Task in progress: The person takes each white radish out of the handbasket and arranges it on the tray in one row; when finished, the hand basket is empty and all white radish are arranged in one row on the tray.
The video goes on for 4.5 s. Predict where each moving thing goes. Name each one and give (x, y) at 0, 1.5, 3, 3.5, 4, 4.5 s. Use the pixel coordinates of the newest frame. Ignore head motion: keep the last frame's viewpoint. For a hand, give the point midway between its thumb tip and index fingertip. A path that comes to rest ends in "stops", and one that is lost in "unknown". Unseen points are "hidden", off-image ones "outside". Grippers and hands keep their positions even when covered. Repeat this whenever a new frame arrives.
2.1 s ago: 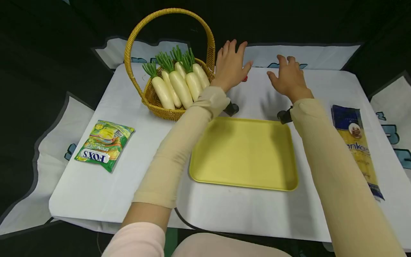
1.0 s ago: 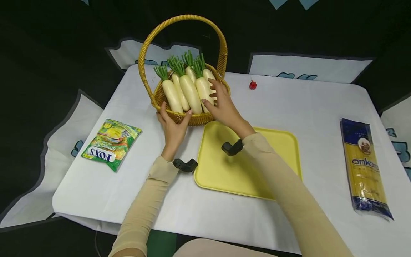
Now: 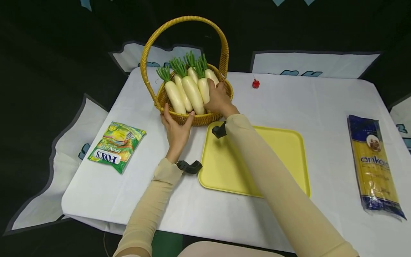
white radish with green top: (204, 91) (205, 93) (232, 131) (220, 159) (209, 159) (209, 159)
right hand: (202, 92) (199, 91) (232, 123) (218, 151) (213, 154) (220, 138)

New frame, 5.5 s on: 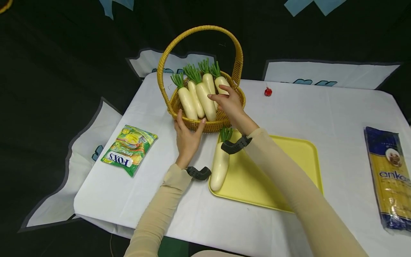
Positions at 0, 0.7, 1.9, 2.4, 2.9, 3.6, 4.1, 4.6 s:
white radish with green top: (205, 101) (206, 101) (206, 97) (209, 92) (215, 95) (245, 148) (236, 161) (237, 163)
right hand: (209, 90) (207, 95) (204, 95) (207, 88) (216, 94) (245, 144) (237, 162) (237, 164)

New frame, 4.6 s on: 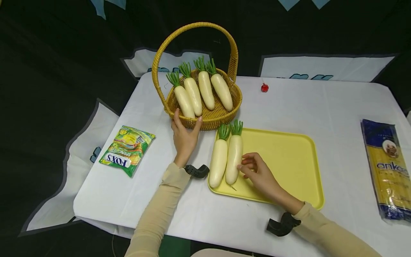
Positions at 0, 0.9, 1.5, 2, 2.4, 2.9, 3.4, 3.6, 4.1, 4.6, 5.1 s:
white radish with green top: (222, 91) (222, 91) (220, 87) (217, 86) (218, 85) (217, 85) (218, 88) (220, 89) (245, 111) (264, 154) (251, 160)
right hand: (235, 161) (233, 115) (214, 87) (212, 90) (213, 90) (211, 89) (212, 84) (215, 84) (240, 107) (258, 150) (251, 157)

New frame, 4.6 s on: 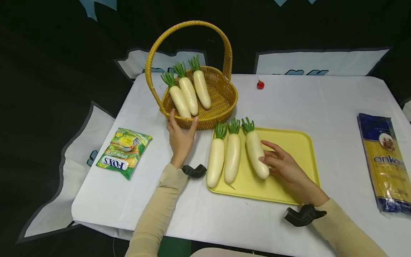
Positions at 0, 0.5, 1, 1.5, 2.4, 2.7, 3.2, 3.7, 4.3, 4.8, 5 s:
white radish with green top: (257, 153) (244, 160) (237, 166) stops
white radish with green top: (202, 89) (202, 89) (202, 89) (202, 89) (202, 89) (201, 89) (201, 89) (201, 90) (200, 88) (219, 93) (241, 110)
right hand: (255, 148) (248, 155) (245, 154) (237, 133) (195, 74) (197, 84) (195, 92) (195, 97) (195, 90) (217, 96) (239, 113)

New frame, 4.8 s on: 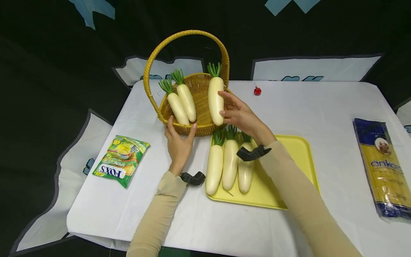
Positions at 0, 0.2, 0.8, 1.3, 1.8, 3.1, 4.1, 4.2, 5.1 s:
white radish with green top: (216, 100) (240, 116) (268, 167) (265, 171) (291, 169) stops
right hand: (215, 102) (237, 119) (261, 169) (257, 171) (260, 154) (180, 98) (170, 106) (170, 106) (176, 101)

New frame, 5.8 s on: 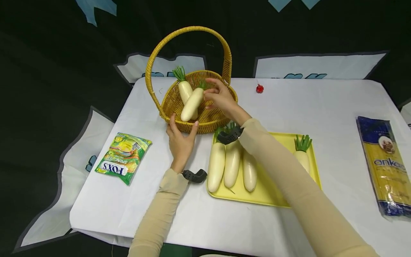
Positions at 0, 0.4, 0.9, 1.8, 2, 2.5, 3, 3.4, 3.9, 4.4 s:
white radish with green top: (192, 104) (199, 108) (199, 107) (198, 110) (198, 107) (200, 90) (250, 115) (272, 156) (262, 169) (263, 169)
right hand: (201, 88) (201, 94) (203, 94) (198, 99) (197, 97) (196, 77) (241, 100) (263, 140) (258, 151) (254, 144)

